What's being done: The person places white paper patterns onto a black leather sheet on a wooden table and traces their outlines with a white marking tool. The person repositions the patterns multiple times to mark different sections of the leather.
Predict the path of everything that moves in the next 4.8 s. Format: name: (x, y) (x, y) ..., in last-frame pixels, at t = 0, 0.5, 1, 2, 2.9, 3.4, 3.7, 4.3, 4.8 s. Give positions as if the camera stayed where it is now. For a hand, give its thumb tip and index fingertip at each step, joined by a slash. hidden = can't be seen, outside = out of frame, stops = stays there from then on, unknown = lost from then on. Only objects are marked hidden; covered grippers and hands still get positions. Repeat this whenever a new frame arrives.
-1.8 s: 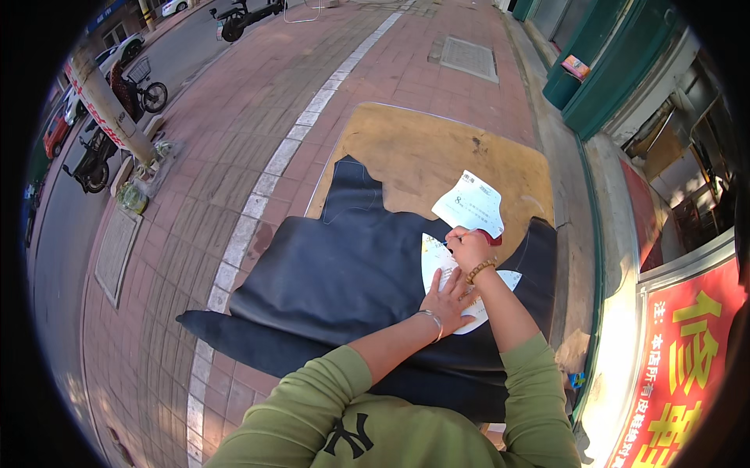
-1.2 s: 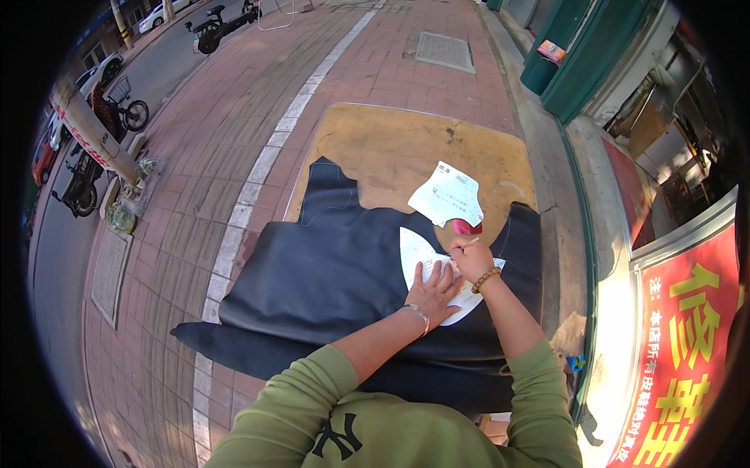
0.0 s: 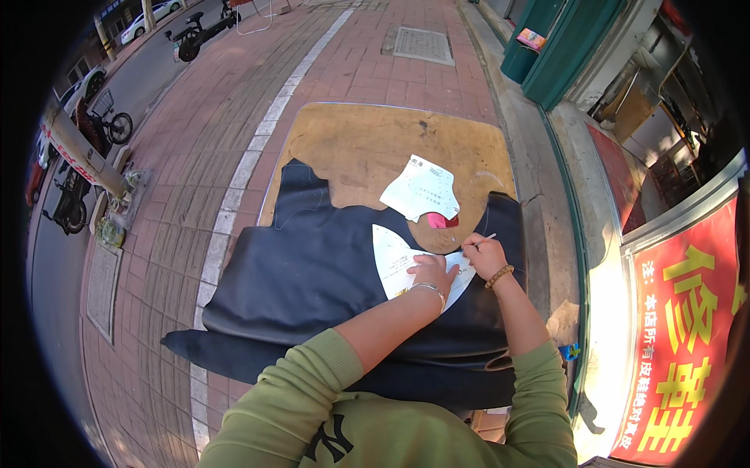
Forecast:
thin marking pen: (482, 240) (502, 248) (502, 249) (448, 310) (415, 303) (415, 291) (398, 277) (400, 254) (400, 253)
left hand: (433, 303)/(454, 263) (432, 287)/(463, 260) (434, 301)/(469, 261) (436, 301)/(428, 273) (410, 286)/(426, 284) (434, 244)/(430, 268) (428, 228)/(433, 262) (438, 303)/(442, 287) (439, 303)/(443, 289)
right hand: (465, 248)/(463, 248) (488, 248)/(486, 250) (492, 249)/(490, 251) (441, 310)/(441, 311) (406, 305)/(405, 305) (399, 294)/(399, 294) (389, 277)/(388, 276) (386, 269)/(393, 268) (385, 272)/(392, 271)

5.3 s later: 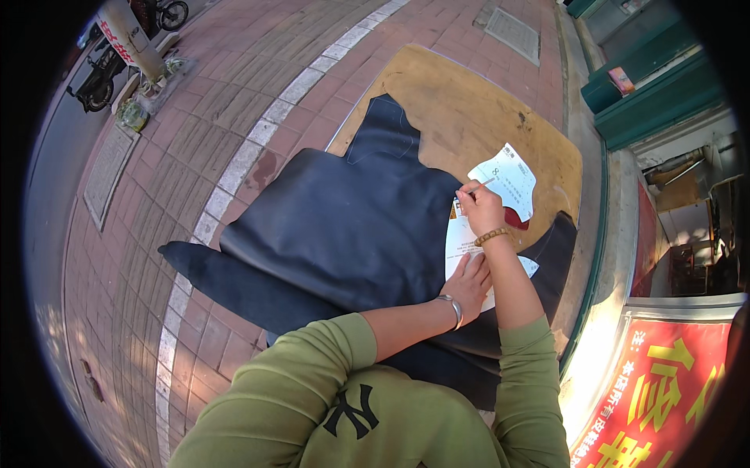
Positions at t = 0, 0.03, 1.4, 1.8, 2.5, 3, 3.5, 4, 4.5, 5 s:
thin marking pen: (478, 187) (478, 187) (497, 206) (488, 205) (486, 214) (498, 220) (514, 234) (493, 237) (501, 233) (538, 255)
right hand: (457, 192)/(461, 194) (458, 191)/(461, 193) (472, 200)/(471, 205) (469, 204)/(468, 209) (473, 213)/(474, 216) (476, 219)/(476, 221) (488, 232)/(486, 235) (472, 236)/(473, 237) (478, 234)/(477, 236) (513, 245)/(511, 248)

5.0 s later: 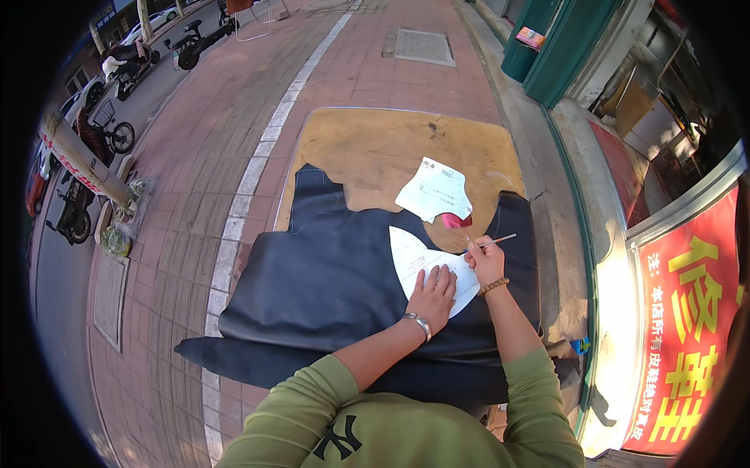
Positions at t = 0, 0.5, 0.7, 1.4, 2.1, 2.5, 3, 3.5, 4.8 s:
thin marking pen: (495, 241) (472, 249) (468, 248) (486, 257) (505, 251) (496, 251) (506, 247) (514, 247) (531, 249)
left hand: (451, 301)/(451, 275) (450, 300)/(453, 275) (450, 300)/(452, 275) (450, 300)/(458, 274) (449, 296)/(464, 273) (450, 299)/(470, 266) (448, 302)/(473, 261) (453, 297)/(474, 252) (452, 297)/(470, 266)
right hand: (466, 243)/(466, 246) (450, 251)/(450, 250) (450, 249)/(452, 248) (466, 259)/(468, 261) (481, 251)/(480, 256) (476, 251)/(476, 253) (486, 246)/(485, 250) (495, 245)/(493, 250) (517, 240)/(511, 241)

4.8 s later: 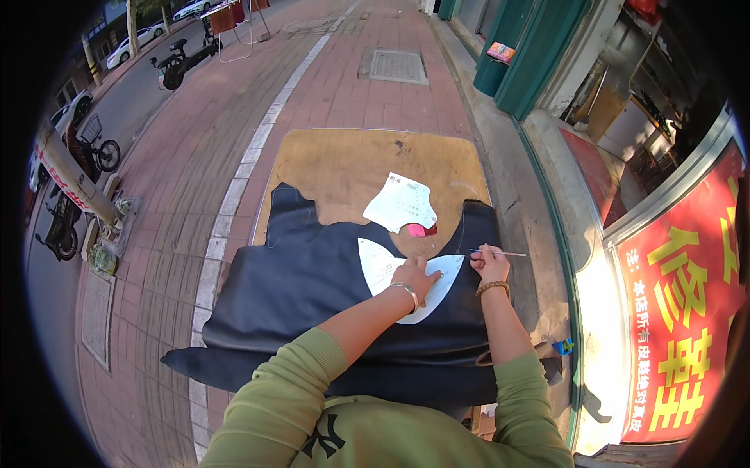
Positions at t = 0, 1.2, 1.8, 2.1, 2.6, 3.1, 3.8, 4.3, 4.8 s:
curved white paper pattern: (405, 278) (329, 251) (318, 265) (320, 264) (326, 260) stops
thin marking pen: (498, 253) (403, 277) (372, 271) (370, 269) hidden hidden hidden (374, 314) (373, 305)
black leather sheet: (341, 304) (341, 304) (341, 304) (341, 304) (347, 313) (353, 313) (339, 312) stops
left hand: (423, 303)/(438, 273) (276, 266)/(263, 228) (340, 297)/(341, 266) (347, 296)/(359, 272) (339, 285)/(361, 276) (345, 287)/(365, 275) (348, 290)/(371, 276) (349, 292)/(358, 269) (350, 262)/(345, 239)
right hand: (483, 246)/(478, 247) (384, 277)/(382, 276) (368, 271)/(363, 275) (363, 272)/(362, 272) (495, 326)/(507, 309) (517, 336)/(516, 329) (465, 323)/(467, 307) (373, 300)/(371, 293) (373, 296)/(369, 290)

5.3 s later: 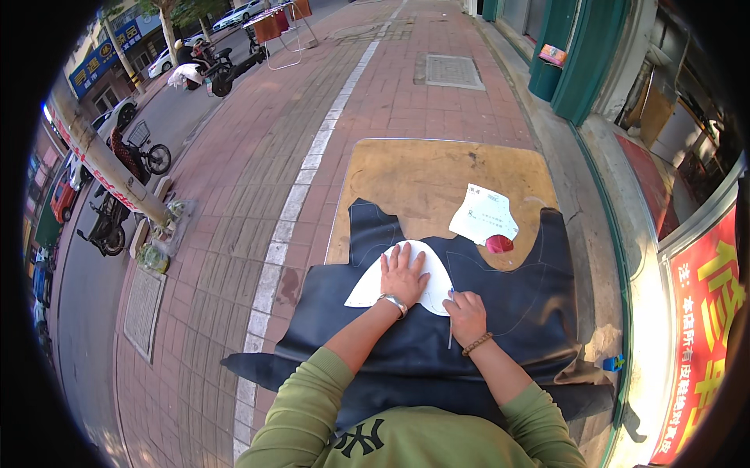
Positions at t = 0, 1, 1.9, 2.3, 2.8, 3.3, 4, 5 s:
thin marking pen: (450, 319) (459, 333) (463, 333) (461, 333) (463, 337) (466, 336) (452, 329) (360, 294)
left hand: (426, 275)/(421, 252) (441, 278)/(435, 252) stops
right hand: (449, 311)/(446, 304) (457, 327)/(453, 316) (460, 324)/(456, 314) (459, 323)/(455, 313) (460, 329)/(458, 320) (461, 327)/(460, 320) (449, 316)/(444, 305) (349, 304)/(351, 305)

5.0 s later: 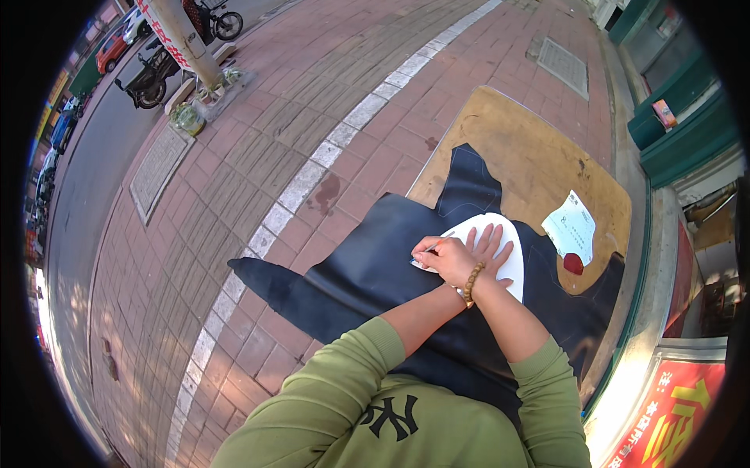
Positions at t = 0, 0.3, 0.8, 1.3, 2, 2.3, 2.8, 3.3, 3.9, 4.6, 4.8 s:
thin marking pen: (431, 249) (436, 239) (492, 202) (505, 202) (525, 226) (528, 221) (519, 226) (517, 227) (519, 224) (509, 216) (514, 217)
right hand: (415, 255)/(414, 256) (421, 246)/(423, 247) (477, 209)/(479, 210) (489, 207)/(491, 209) (514, 225)/(516, 226) (519, 218)/(515, 217) (506, 232)/(509, 226) (507, 233)/(509, 228) (512, 229)/(511, 224) (503, 232)/(503, 222) (503, 234)/(506, 222)

